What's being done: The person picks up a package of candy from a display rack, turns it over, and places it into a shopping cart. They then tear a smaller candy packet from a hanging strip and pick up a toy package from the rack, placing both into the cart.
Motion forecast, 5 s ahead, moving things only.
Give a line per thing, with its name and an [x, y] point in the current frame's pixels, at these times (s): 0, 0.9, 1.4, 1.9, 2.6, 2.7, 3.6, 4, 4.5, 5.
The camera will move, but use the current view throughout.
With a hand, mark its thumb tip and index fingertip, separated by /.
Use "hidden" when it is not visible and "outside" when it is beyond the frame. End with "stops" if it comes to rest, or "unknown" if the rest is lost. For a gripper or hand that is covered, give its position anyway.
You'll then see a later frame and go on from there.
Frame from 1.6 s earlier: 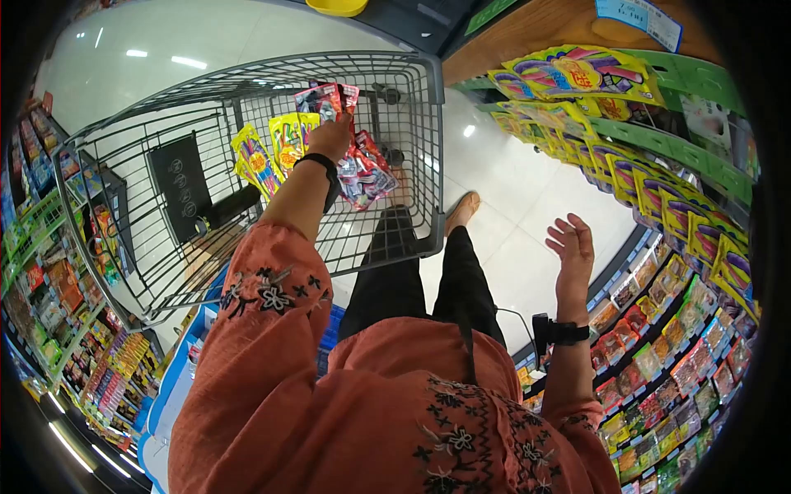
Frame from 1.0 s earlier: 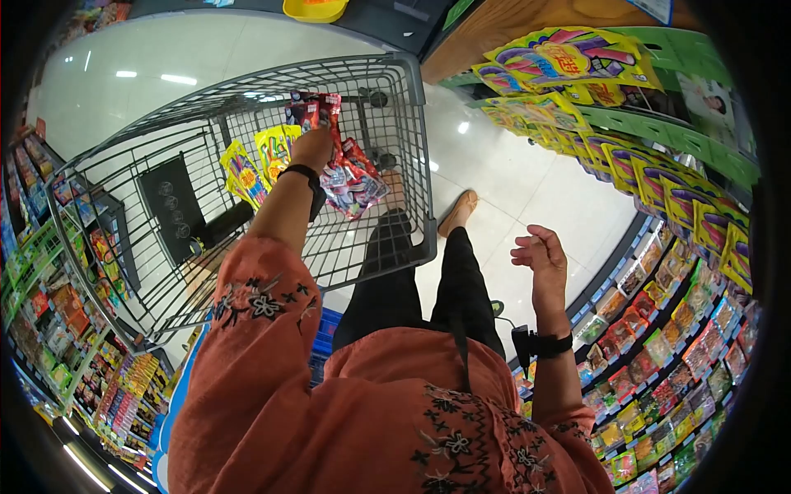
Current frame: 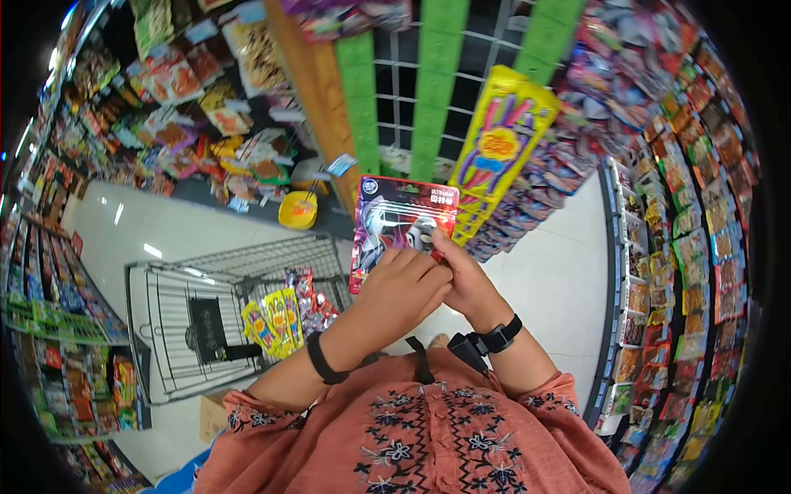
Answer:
red Ultraman candy packet: [400, 228] [515, 172] [550, 140] [534, 167] [540, 102] [538, 102] [528, 98] [530, 95] stops
left hand: [440, 291]/[446, 277] [517, 127]/[514, 111] [541, 40]/[525, 28] [544, 36]/[535, 40] [559, 26]/[549, 38] [555, 31]/[544, 39] [538, 38]/[533, 42] [532, 41]/[523, 29] [494, 168]/[488, 156] [438, 250]/[432, 248]
right hand: [438, 231]/[414, 231] [576, 164]/[553, 144] [612, 124]/[592, 115] [594, 149]/[574, 146] [603, 73]/[579, 80] [602, 72]/[577, 80] [614, 141]/[598, 126] [608, 218]/[596, 214] [567, 239]/[559, 233] [550, 236]/[544, 230]

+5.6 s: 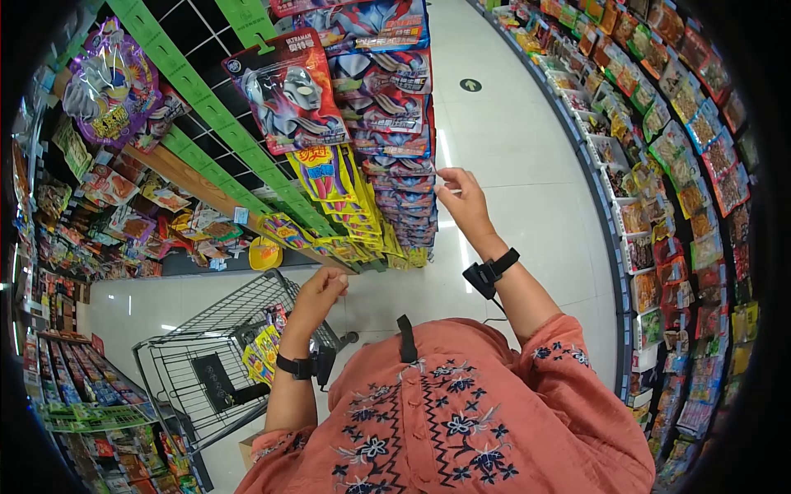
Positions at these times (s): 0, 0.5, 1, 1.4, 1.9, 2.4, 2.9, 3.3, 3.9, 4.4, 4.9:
blue Ultraman candy packet: hidden hidden [422, 172] [418, 171] [419, 166] [421, 169] [425, 172] [423, 184] [420, 176] [425, 160] [471, 182]
blue-edged Ultraman candy bag: hidden [390, 157] [380, 164] [373, 160] [380, 161] [389, 164] [382, 163] [376, 163] [383, 167] [383, 165] [391, 160]
left hand: [343, 278]/[345, 278] [387, 238]/[386, 236] [370, 189]/[389, 196] [358, 187]/[367, 191] [360, 187]/[374, 189] [366, 192]/[380, 194] [360, 196]/[374, 196] [347, 198]/[359, 200] [352, 199]/[365, 203] [351, 201]/[367, 201] [366, 198]/[380, 199]
right hand: [438, 189]/[441, 174] [432, 192]/[428, 189] [427, 211]/[420, 203] [436, 188]/[437, 183] [429, 184]/[428, 185] [427, 184]/[428, 185] [440, 176]/[439, 182] [444, 180]/[439, 186] [421, 186]/[410, 183] [428, 162]/[417, 157] [497, 182]/[482, 171]

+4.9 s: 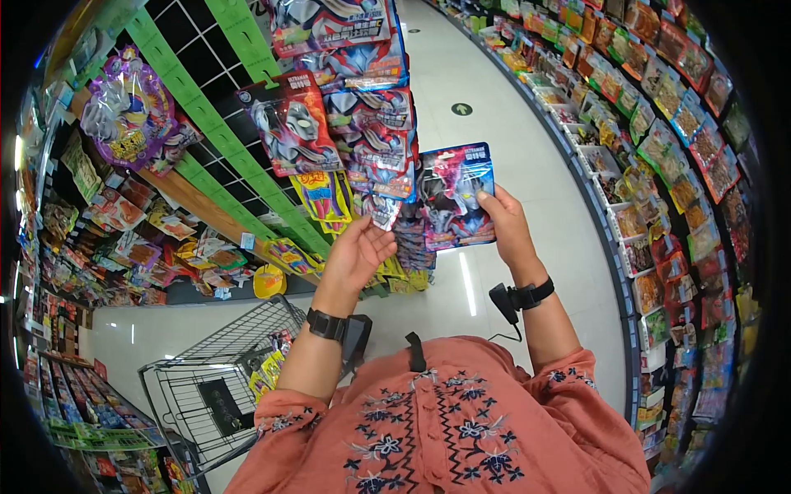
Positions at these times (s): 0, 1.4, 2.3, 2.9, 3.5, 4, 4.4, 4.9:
blue Ultraman candy packet: [457, 196] [358, 290] [274, 353] [300, 337] [291, 333] [291, 333] hidden hidden
red Ultraman candy packet: hidden hidden [278, 340] [278, 340] [279, 336] [219, 341] [320, 313] [469, 267]
left hand: [364, 218]/[377, 218] [319, 272]/[338, 270] [276, 364]/[277, 363] [295, 345]/[295, 341] [276, 337]/[277, 335] [227, 341]/[225, 343] [296, 312]/[294, 306] [372, 189]/[399, 201]
right hand: [481, 194]/[468, 186] [388, 278]/[379, 278] [311, 327]/[313, 331] [324, 339]/[326, 343] [333, 344]/[338, 349] [307, 336]/[308, 332] [326, 322]/[319, 297] [480, 251]/[469, 248]

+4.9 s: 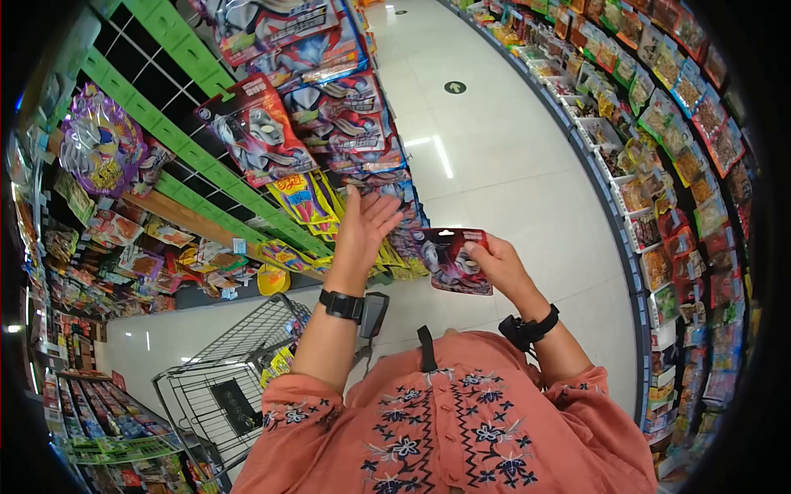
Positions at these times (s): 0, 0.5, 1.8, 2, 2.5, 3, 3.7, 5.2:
red Ultraman candy packet: [459, 261] [464, 242] [371, 176] [370, 172] [365, 166] [364, 163] [391, 166] hidden
blue-edged Ultraman candy bag: [367, 167] [364, 160] [329, 188] [329, 192] [329, 191] [332, 187] [367, 184] hidden
left hand: [348, 187]/[381, 196] [338, 181]/[376, 184] [313, 204]/[330, 202] [312, 203]/[330, 201] [312, 204]/[330, 202] [316, 202]/[332, 204] [342, 197]/[364, 191] [240, 351]/[245, 351]
right hand: [469, 245]/[458, 241] [476, 225]/[465, 221] [385, 175]/[387, 171] [382, 170]/[383, 171] [377, 157]/[381, 164] [380, 155]/[386, 158] [409, 164]/[404, 160] [329, 320]/[334, 323]

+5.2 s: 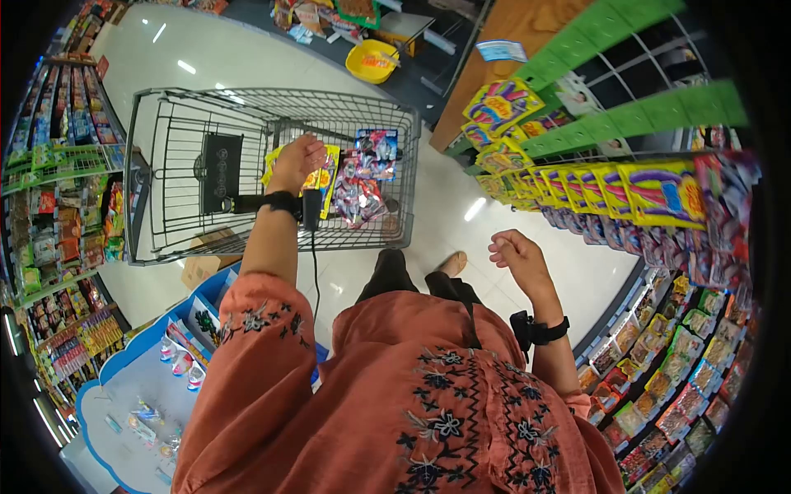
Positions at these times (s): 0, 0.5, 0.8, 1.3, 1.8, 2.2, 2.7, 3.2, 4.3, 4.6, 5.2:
red Ultraman candy packet: [356, 200] [356, 200] [361, 198] [364, 200] [353, 182] [322, 154] [540, 234] [686, 346] [628, 290] [654, 303] [662, 326]
left hand: [310, 135]/[316, 139] [341, 187]/[334, 193] [348, 187]/[346, 194] [347, 197]/[347, 201] [329, 179]/[331, 182] [294, 168]/[301, 166] [494, 309]/[495, 293] [709, 339]/[714, 293] [653, 279]/[653, 251] [682, 279]/[678, 264] [718, 194]/[706, 145]
right hand: [501, 240]/[494, 241] [460, 237]/[455, 241] [449, 232]/[446, 237] [444, 233]/[439, 236] [439, 217]/[433, 219] [445, 196]/[435, 195] [606, 232]/[611, 193] [706, 346]/[716, 326] [671, 293]/[664, 274] [682, 314]/[676, 296] [687, 343]/[685, 327]

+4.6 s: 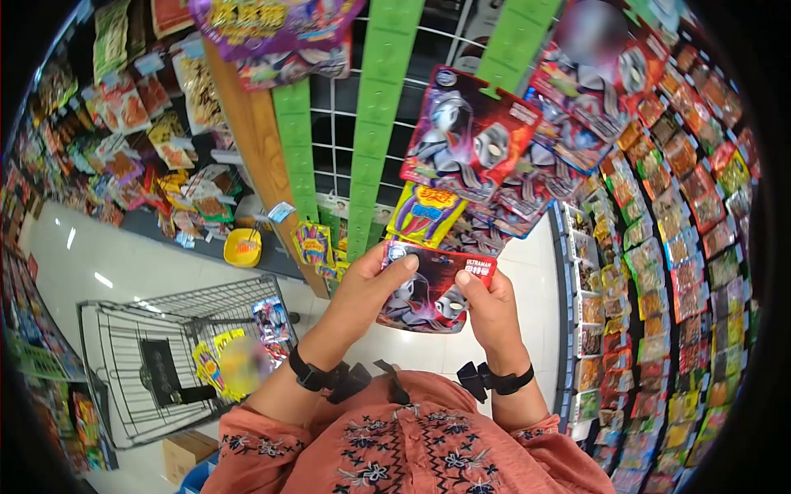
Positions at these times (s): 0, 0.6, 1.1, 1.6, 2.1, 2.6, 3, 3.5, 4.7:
red Ultraman candy packet: [470, 136] [470, 136] [466, 142] [466, 154] [471, 116] [479, 113] [472, 114] [472, 112] [459, 145]
red Ultraman candy packet: [433, 289] [489, 292] [488, 264] [473, 294] [475, 242] [468, 178] [471, 185] [463, 197] [463, 250]
left hand: [413, 258]/[418, 251] [415, 177]/[397, 158] [420, 176]/[407, 166] [411, 161]/[424, 176] [390, 126]/[414, 131] [389, 112]/[406, 126] [383, 116]/[412, 119] [387, 117]/[413, 121] [385, 144]/[411, 161]
right hand: [462, 273]/[452, 267] [518, 278]/[509, 272] [523, 246]/[509, 243] [496, 276]/[486, 273] [502, 221]/[491, 217] [501, 145]/[493, 148] [502, 157]/[498, 163] [497, 164]/[502, 167] [500, 200]/[492, 195]

